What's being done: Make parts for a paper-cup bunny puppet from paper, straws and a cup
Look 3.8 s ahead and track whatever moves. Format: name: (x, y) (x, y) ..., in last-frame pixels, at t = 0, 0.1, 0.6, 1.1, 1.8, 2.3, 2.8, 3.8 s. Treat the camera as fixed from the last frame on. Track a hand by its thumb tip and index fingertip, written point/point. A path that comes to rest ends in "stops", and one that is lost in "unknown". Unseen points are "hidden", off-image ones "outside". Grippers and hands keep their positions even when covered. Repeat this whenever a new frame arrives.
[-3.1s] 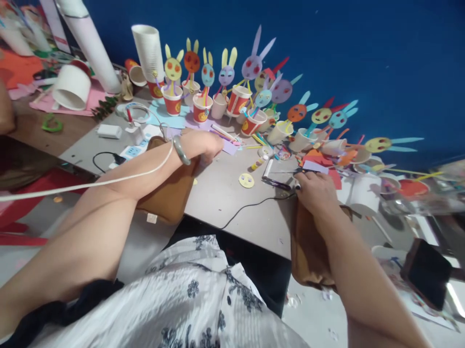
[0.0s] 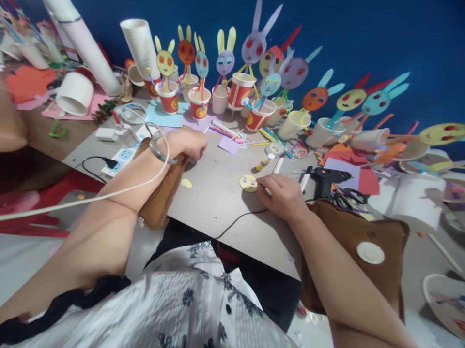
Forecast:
yellow paper bunny face: (248, 183) (248, 183) (248, 183) (248, 183) (249, 183) (235, 196) stops
small purple paper ear: hidden hidden hidden hidden hidden (230, 167) (251, 175) (249, 180)
right hand: (261, 183)/(255, 186) (260, 183)/(255, 186) (259, 183)/(254, 186) (259, 185)/(256, 185) (257, 196)/(248, 193) (247, 197)/(241, 194) (248, 177)/(250, 179) (248, 181)/(249, 185)

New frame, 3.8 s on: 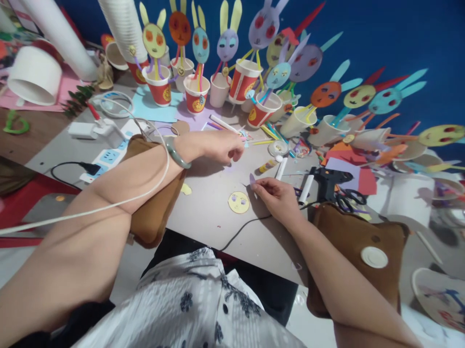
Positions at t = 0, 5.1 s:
yellow glue stick: (267, 166) (272, 192)
right hand: (252, 185)/(252, 188) (263, 193)/(252, 183)

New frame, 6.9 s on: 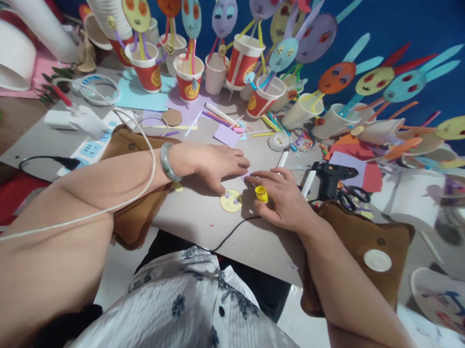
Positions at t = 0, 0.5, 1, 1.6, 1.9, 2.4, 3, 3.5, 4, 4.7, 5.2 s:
yellow glue stick: (261, 196) (258, 196) (257, 196) (279, 178) (274, 171) (263, 174) (264, 176) (265, 173) (273, 173) (275, 172) (260, 175)
left hand: (223, 192)/(237, 183) (226, 191)/(236, 181) (228, 191)/(240, 179) (234, 183)/(238, 179) (233, 179)/(238, 179) (232, 177)/(239, 179) stops
right hand: (255, 198)/(244, 184) (252, 202)/(240, 186) (252, 202)/(240, 185) (268, 179)/(265, 171) (264, 173)/(266, 169) (257, 177)/(255, 174) (257, 179)/(257, 181) (258, 176)/(257, 173) (262, 175)/(262, 177) (265, 173)/(264, 174) (252, 177)/(251, 176)

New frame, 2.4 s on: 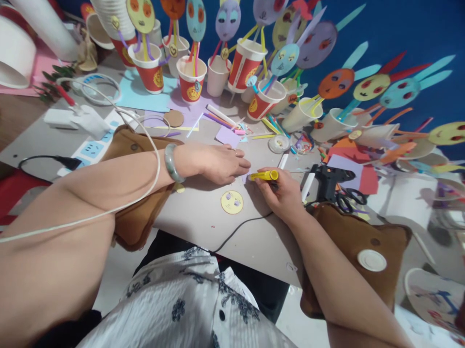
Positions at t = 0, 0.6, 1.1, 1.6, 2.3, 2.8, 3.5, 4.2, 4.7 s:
yellow glue stick: (264, 176) (265, 178) (266, 175) (274, 176) (276, 174) (261, 178) (266, 176) (268, 176) (262, 179)

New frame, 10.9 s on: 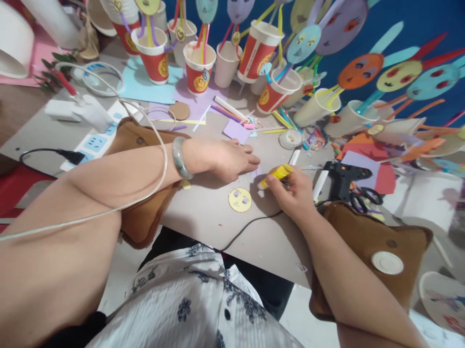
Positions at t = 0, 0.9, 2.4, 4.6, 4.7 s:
yellow glue stick: (275, 176) (283, 171) (273, 171) (298, 156) (291, 156)
left hand: (233, 176)/(250, 180) (233, 176)/(250, 179) (233, 177)/(250, 179) (241, 168)/(244, 173) unknown
right hand: (266, 174)/(265, 181) (272, 170)/(273, 174) (263, 173)/(263, 177) (291, 160)/(294, 150) (285, 158)/(289, 150)

